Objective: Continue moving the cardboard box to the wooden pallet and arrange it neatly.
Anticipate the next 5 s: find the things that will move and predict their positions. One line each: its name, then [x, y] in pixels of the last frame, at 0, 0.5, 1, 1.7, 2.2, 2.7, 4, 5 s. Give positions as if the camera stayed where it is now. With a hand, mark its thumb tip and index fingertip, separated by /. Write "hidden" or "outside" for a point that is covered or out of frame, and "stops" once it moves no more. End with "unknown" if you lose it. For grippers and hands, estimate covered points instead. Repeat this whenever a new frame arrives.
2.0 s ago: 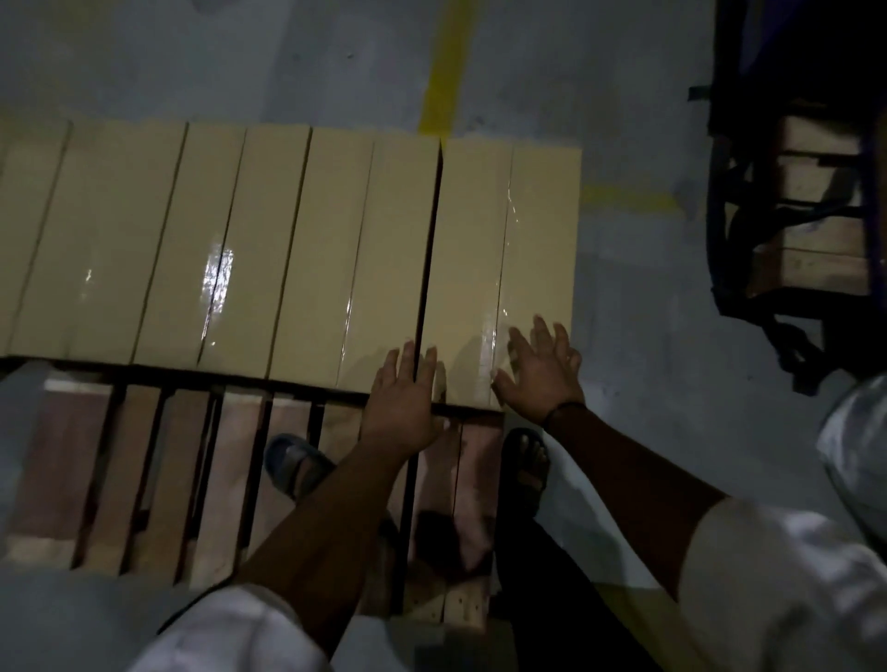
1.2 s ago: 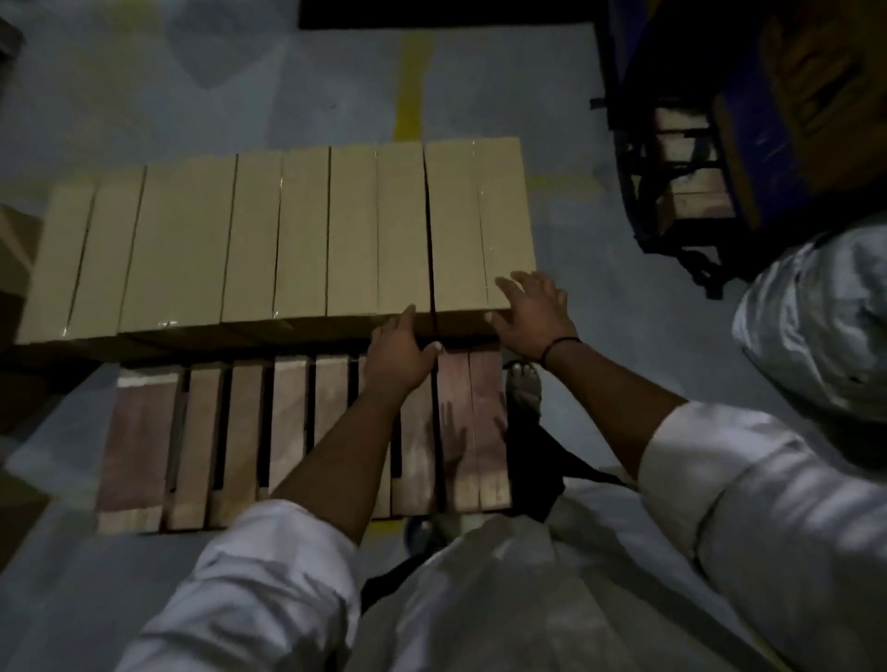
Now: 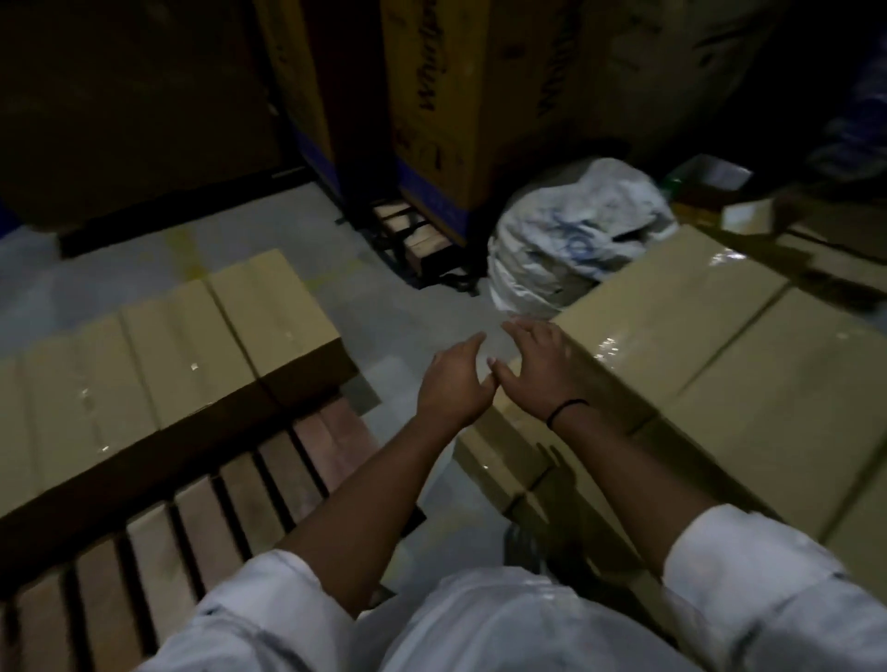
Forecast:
taped brown cardboard box: [862, 540] [862, 540] [862, 540] [872, 529] [824, 524] outside [465, 363] [373, 425]
left hand: [497, 365]/[480, 331] [644, 430]/[633, 380] [742, 457]/[754, 413] outside outside outside [502, 390]/[401, 304] [361, 401]/[320, 387]
right hand: [491, 359]/[503, 330] [667, 427]/[686, 402] [807, 504]/[844, 499] outside outside outside [490, 366]/[531, 292] [364, 389]/[372, 358]

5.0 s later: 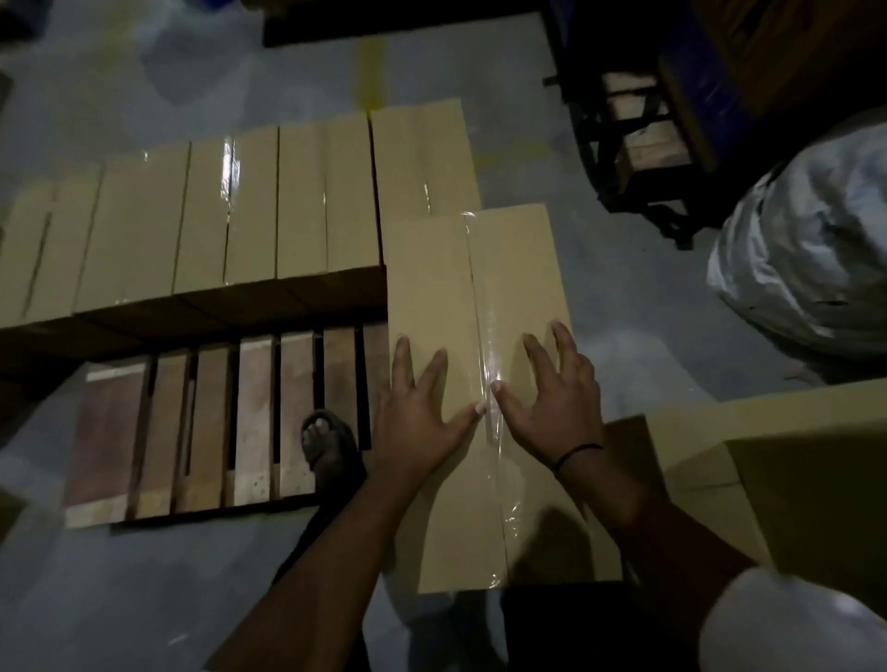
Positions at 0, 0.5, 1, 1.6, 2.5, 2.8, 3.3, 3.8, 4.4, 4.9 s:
taped brown cardboard box: [488, 388] [443, 369] [444, 358] stops
left hand: [486, 402]/[440, 346] [443, 391]/[416, 349] [441, 388]/[423, 348] [439, 393]/[423, 351] [452, 499]/[432, 423] [447, 495]/[433, 424] [505, 469]/[457, 422] [505, 471]/[457, 421] [443, 419]/[407, 379] [433, 409]/[401, 368]
right hand: [498, 381]/[530, 335] [455, 372]/[479, 340] [455, 366]/[481, 335] [454, 369]/[478, 339] [469, 480]/[486, 424] [478, 485]/[486, 427] [505, 465]/[523, 449] [505, 469]/[524, 443] [472, 411]/[485, 373] [458, 400]/[479, 355]

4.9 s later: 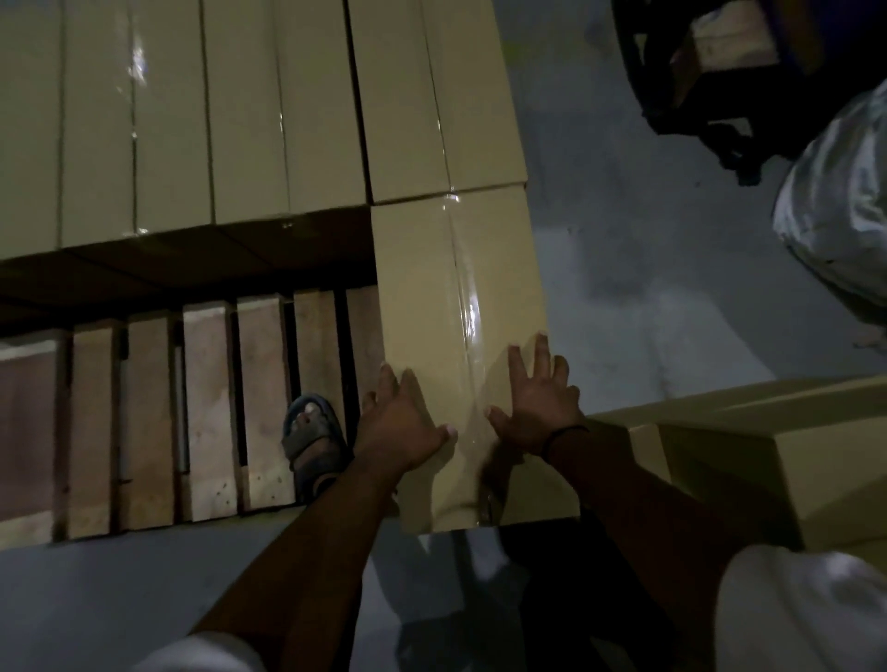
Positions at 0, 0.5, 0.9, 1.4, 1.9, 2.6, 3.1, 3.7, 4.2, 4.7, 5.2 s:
left hand: [455, 425]/[405, 364] [556, 549]/[484, 449] unknown
right hand: [488, 408]/[516, 343] [554, 509]/[575, 385] unknown

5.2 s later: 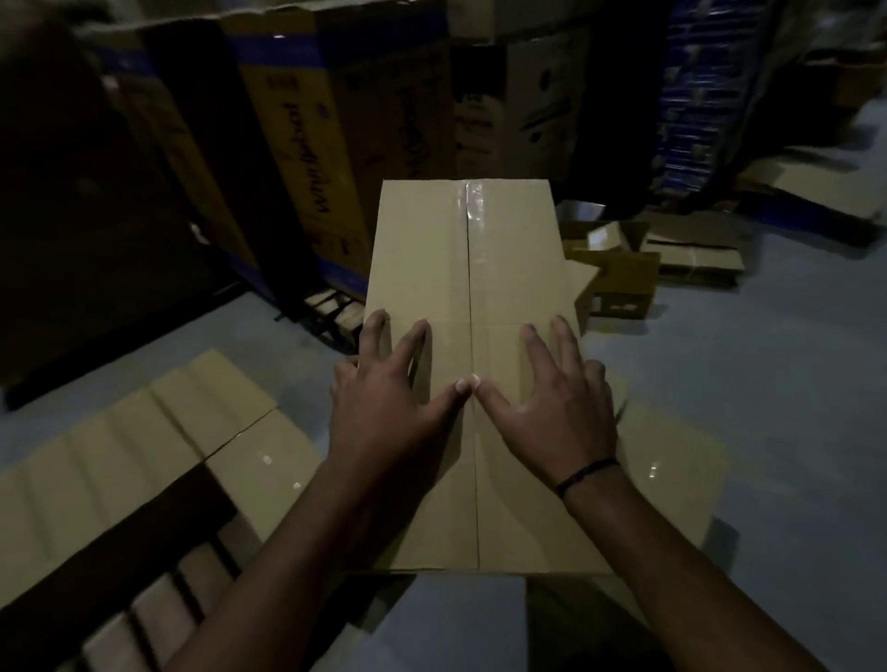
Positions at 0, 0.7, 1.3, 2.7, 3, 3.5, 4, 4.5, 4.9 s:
taped brown cardboard box: [473, 371] [73, 616] [113, 603] [209, 555] stops
left hand: [471, 381]/[423, 314] outside [74, 614]/[34, 601] [204, 589]/[182, 567] [207, 593]/[182, 568] [263, 604]/[251, 562] [273, 593]/[264, 549] stops
right hand: [478, 375]/[530, 323] outside/[65, 555] [80, 601]/[124, 542] [221, 561]/[231, 526] [217, 562]/[229, 524] [287, 596]/[280, 557] [297, 564]/[282, 556] [299, 568]/[283, 562] [290, 567]/[283, 563]

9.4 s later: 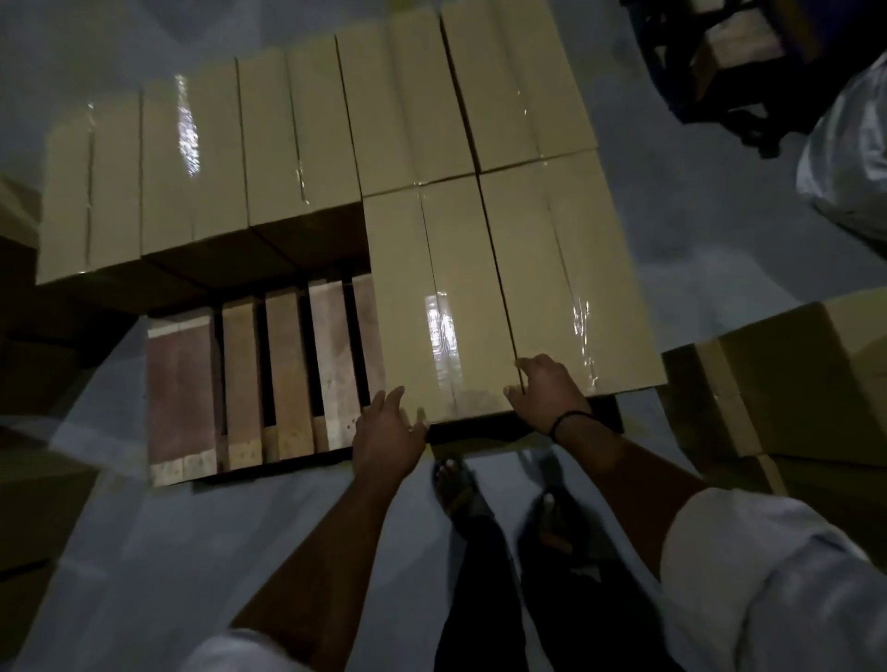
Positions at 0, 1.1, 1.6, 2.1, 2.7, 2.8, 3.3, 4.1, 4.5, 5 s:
taped brown cardboard box: [568, 270] [568, 270] [568, 270] [559, 271] [556, 273] [555, 273] [559, 275] [571, 287] [564, 292] [559, 291]
left hand: [425, 421]/[398, 389] [431, 412]/[390, 381] [496, 405]/[479, 359] [537, 375]/[518, 356] [540, 382]/[522, 365] [535, 381]/[518, 365] [546, 385]/[521, 360] [492, 240]/[487, 228] [496, 186]/[487, 180] [488, 167]/[481, 164]
right hand: [508, 389]/[519, 363] [518, 367]/[519, 365] [543, 362]/[548, 353] [604, 360]/[642, 326] [605, 366]/[640, 332] [604, 366]/[641, 330] [595, 372]/[637, 327] [544, 235]/[560, 203] [571, 174]/[591, 140] [584, 147]/[593, 128]

